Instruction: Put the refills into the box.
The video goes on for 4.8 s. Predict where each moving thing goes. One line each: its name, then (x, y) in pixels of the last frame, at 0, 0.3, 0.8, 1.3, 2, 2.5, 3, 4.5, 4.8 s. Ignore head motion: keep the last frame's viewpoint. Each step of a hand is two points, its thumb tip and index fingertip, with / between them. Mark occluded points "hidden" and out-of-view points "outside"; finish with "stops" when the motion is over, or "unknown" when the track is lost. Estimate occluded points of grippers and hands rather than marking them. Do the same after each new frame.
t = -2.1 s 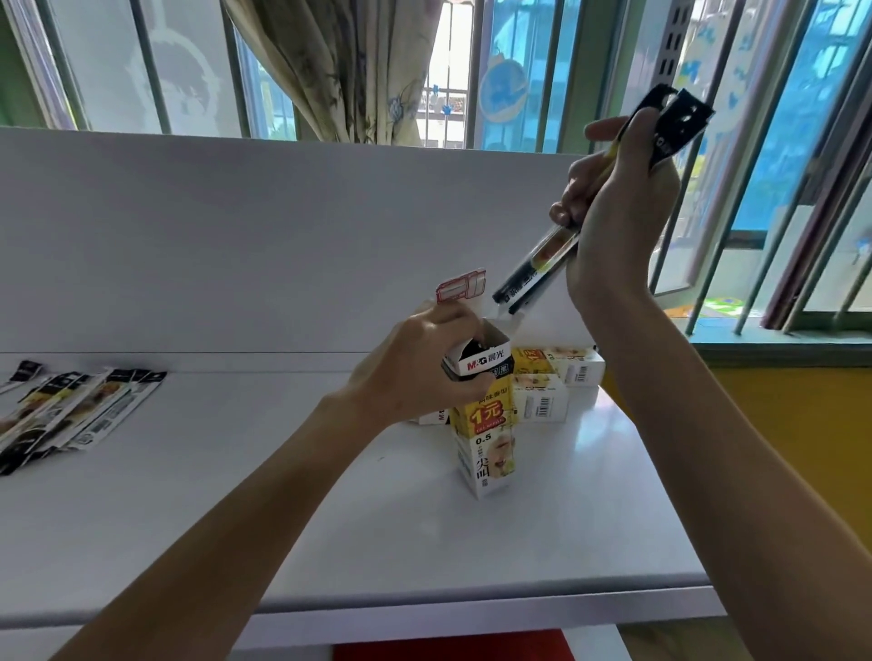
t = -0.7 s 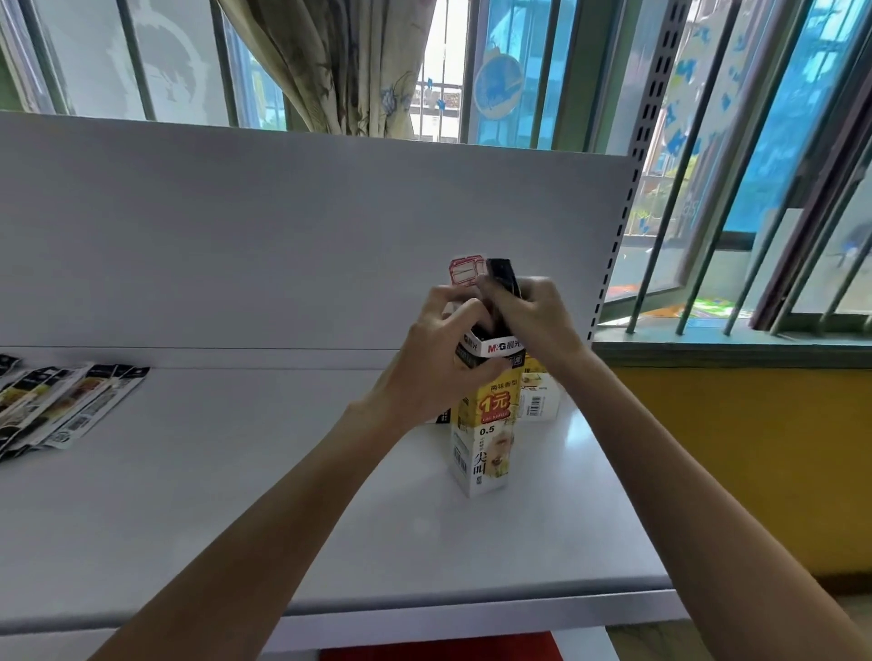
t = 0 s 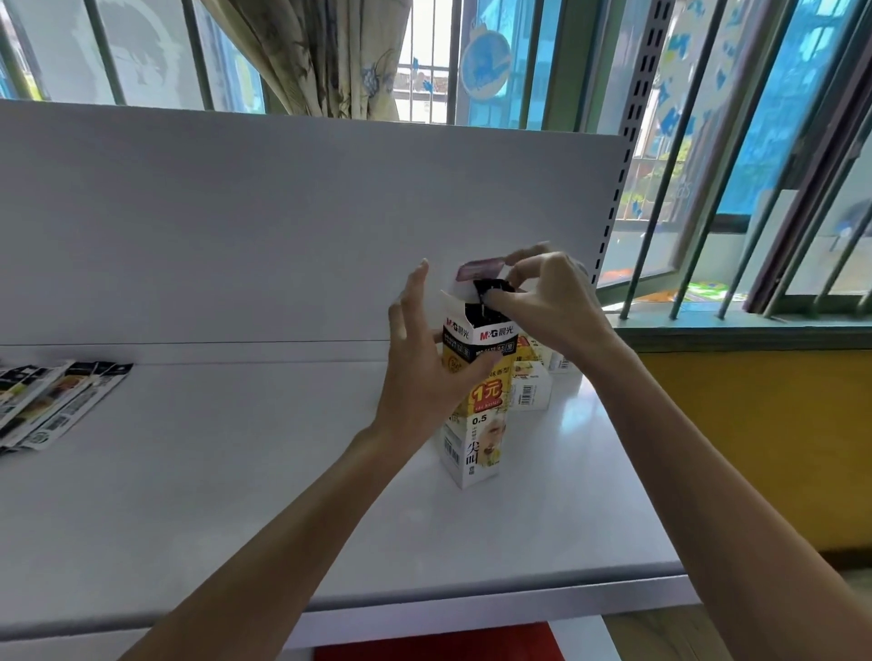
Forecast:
yellow and white refill box: (477, 399) (478, 400) (467, 395) (460, 430) (426, 426) stops
bunch of packaged pen refills: (490, 293) (481, 310) (464, 305) hidden hidden hidden hidden hidden hidden
left hand: (502, 351)/(431, 258) (504, 349)/(435, 265) (481, 344)/(443, 312) (380, 390)/(333, 388) outside outside outside outside outside
right hand: (482, 288)/(499, 291) (473, 316)/(483, 316) (475, 293)/(471, 270) (487, 453)/(467, 420) outside outside outside outside outside

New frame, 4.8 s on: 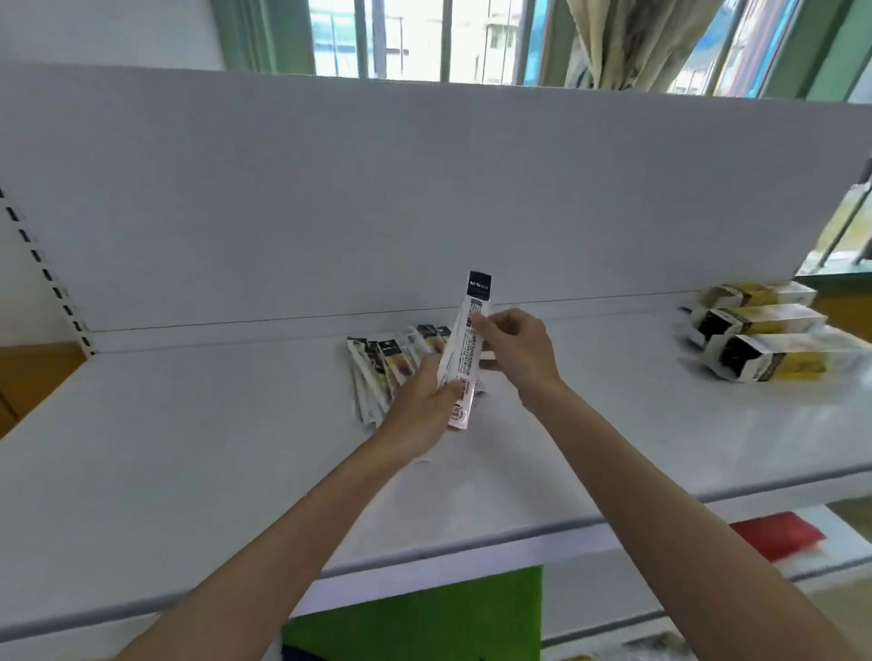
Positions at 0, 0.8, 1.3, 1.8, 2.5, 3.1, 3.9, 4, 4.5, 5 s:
yellow and white refill box: (783, 357) (783, 357) (782, 356) (770, 355) (813, 322) (823, 331) (801, 334) (801, 337) (780, 339) (773, 341)
bunch of packaged pen refills: (465, 350) outside (840, 308) (766, 306) outside outside (864, 246) (868, 243) (861, 242) (865, 251)
left hand: (460, 374)/(463, 352) (789, 403)/(774, 396) (775, 361)/(731, 333) (769, 363)/(737, 332) (829, 290)/(848, 272) outside outside outside outside outside
right hand: (473, 313)/(481, 327) (862, 351)/(853, 351) (836, 291)/(831, 288) (771, 309)/(768, 310) outside outside outside outside outside outside

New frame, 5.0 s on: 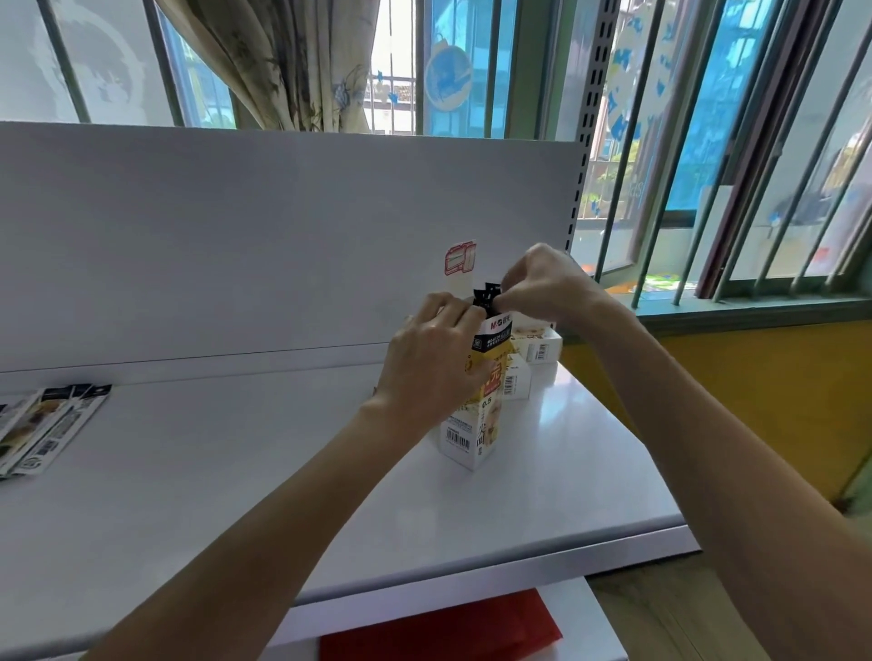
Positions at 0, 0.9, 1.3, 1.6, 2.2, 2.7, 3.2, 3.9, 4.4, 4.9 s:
yellow and white refill box: (480, 398) (478, 396) (477, 397) (477, 398) (450, 382) (416, 421) stops
left hand: (489, 362)/(475, 319) (487, 354)/(474, 310) (487, 352)/(474, 308) (488, 349)/(472, 306) (405, 355)/(385, 334) (276, 440)/(276, 416) outside outside outside outside
right hand: (485, 300)/(491, 303) (484, 281)/(493, 274) (483, 278)/(485, 283) (480, 279)/(477, 289) (469, 400)/(459, 357) (350, 385)/(347, 337) outside outside outside outside

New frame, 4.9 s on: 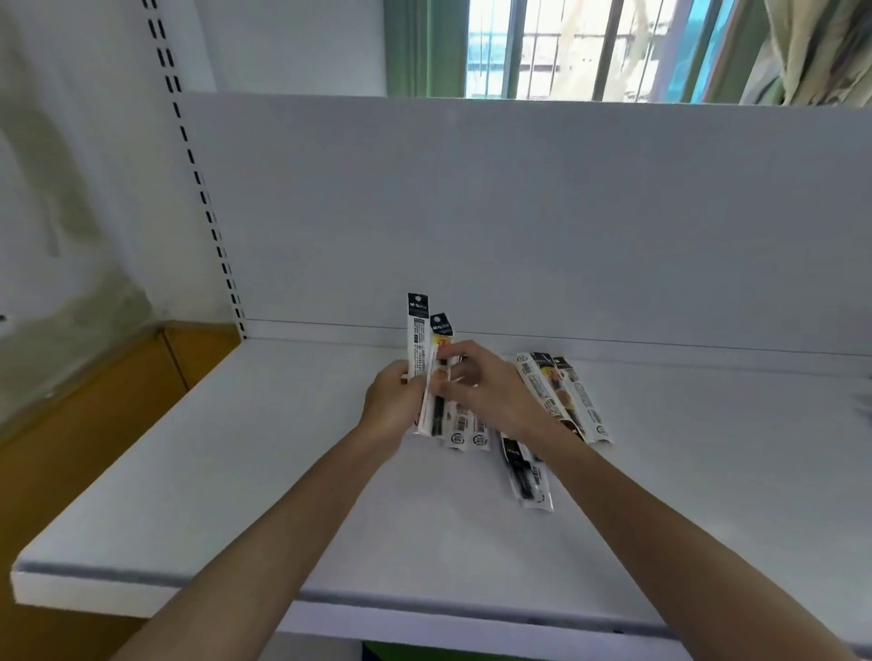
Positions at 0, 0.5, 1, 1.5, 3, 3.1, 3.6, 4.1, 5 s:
bunch of packaged pen refills: (425, 365) (392, 378) (397, 384) (531, 407) outside outside outside outside outside
left hand: (428, 374)/(436, 369) (397, 383)/(401, 378) (398, 360)/(421, 374) (549, 393)/(559, 401) outside outside outside outside outside
right hand: (432, 381)/(436, 355) (454, 407)/(475, 408) (403, 361)/(401, 397) (590, 339)/(588, 349) outside outside outside outside outside

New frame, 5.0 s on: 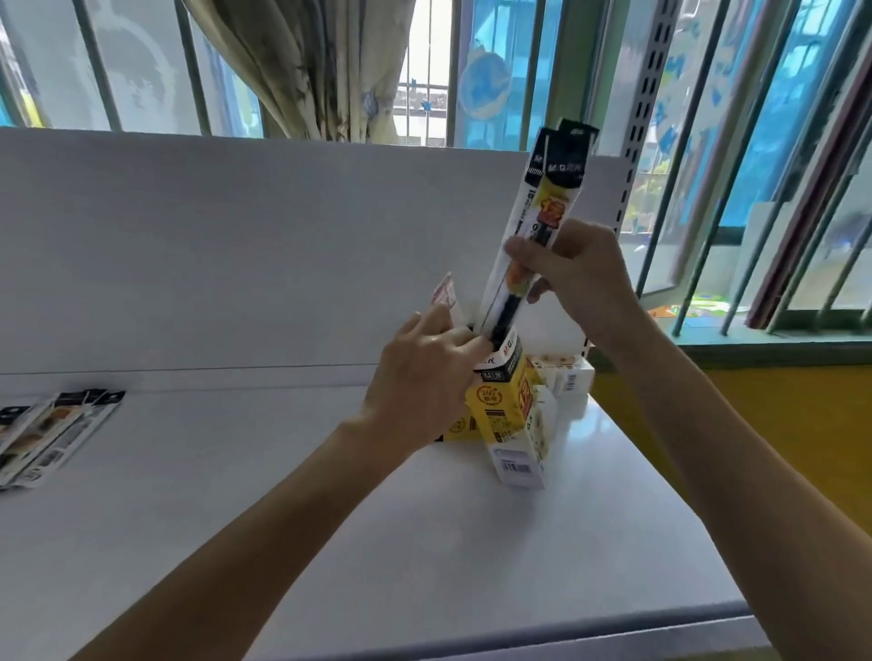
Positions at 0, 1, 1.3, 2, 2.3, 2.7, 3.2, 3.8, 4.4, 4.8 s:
yellow and white refill box: (510, 412) (530, 413) (532, 415) (532, 414) (531, 416) (516, 398) (487, 433) (485, 455) (494, 431) (470, 404)
yellow and white refill box: (463, 423) (463, 423) (463, 423) (463, 423) (463, 423) (463, 423) (463, 423) (463, 423) (484, 390) (488, 374)
yellow and white refill box: (556, 375) (556, 375) (556, 375) (556, 375) (556, 375) (556, 375) (556, 375) (515, 371) (520, 331) (498, 466)
bunch of packaged pen refills: (535, 234) (562, 276) (562, 299) (548, 324) hidden hidden hidden hidden hidden hidden
left hand: (471, 384)/(484, 356) (539, 345)/(553, 320) (530, 349)/(550, 323) (527, 348)/(549, 325) (524, 352)/(547, 330) (512, 346)/(517, 303) (430, 425)/(411, 368) (431, 486)/(416, 401) (448, 449)/(432, 388) (393, 445)/(378, 397)
right hand: (508, 242)/(512, 252) (545, 256)/(557, 250) (548, 310)/(549, 306) (552, 317)/(544, 310) (546, 328)/(543, 329) (535, 307)/(556, 289) (470, 458)/(450, 402) (512, 369)/(504, 354) (475, 345)/(481, 302) (482, 497)/(461, 445)

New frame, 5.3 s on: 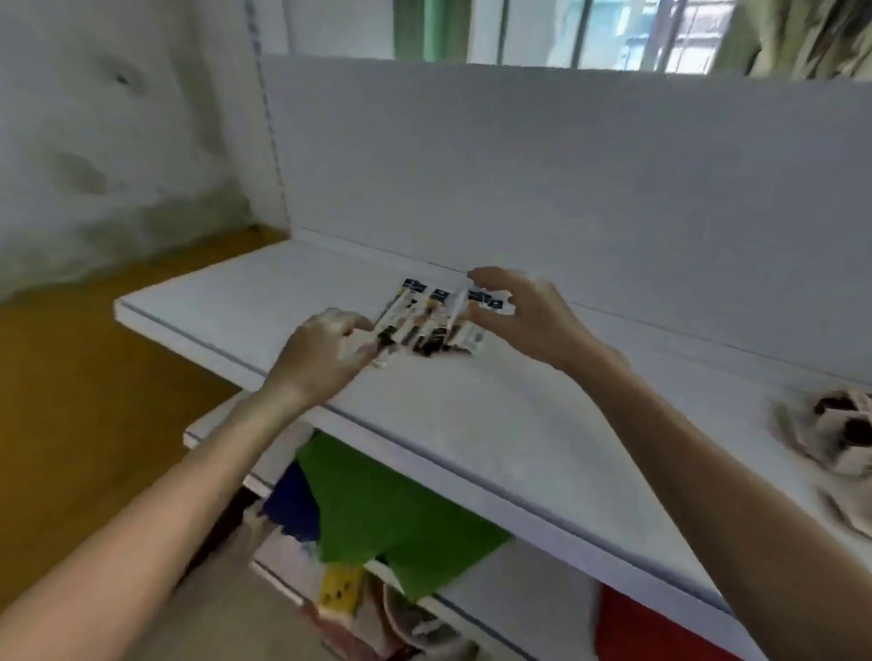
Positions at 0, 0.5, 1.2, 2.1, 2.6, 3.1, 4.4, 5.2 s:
yellow and white refill box: (853, 502) (853, 502) (853, 502) (853, 502) (853, 502) (853, 502) (853, 502) outside
bunch of packaged pen refills: hidden hidden hidden (348, 264) (335, 263) (325, 244) outside outside
pile of packaged pen refills: (433, 320) (433, 320) (387, 321) (366, 313) (366, 313) (366, 313) hidden hidden
left hand: (374, 343)/(375, 327) (255, 316)/(266, 301) (355, 296)/(362, 296) (357, 258)/(358, 272) (342, 247)/(349, 267) (334, 242)/(338, 238) (871, 559)/(854, 629) outside
right hand: (465, 308)/(467, 270) (328, 294)/(333, 269) (378, 290)/(406, 294) (378, 308)/(392, 310) (352, 241)/(352, 273) (377, 252)/(378, 254) outside/(863, 545) outside

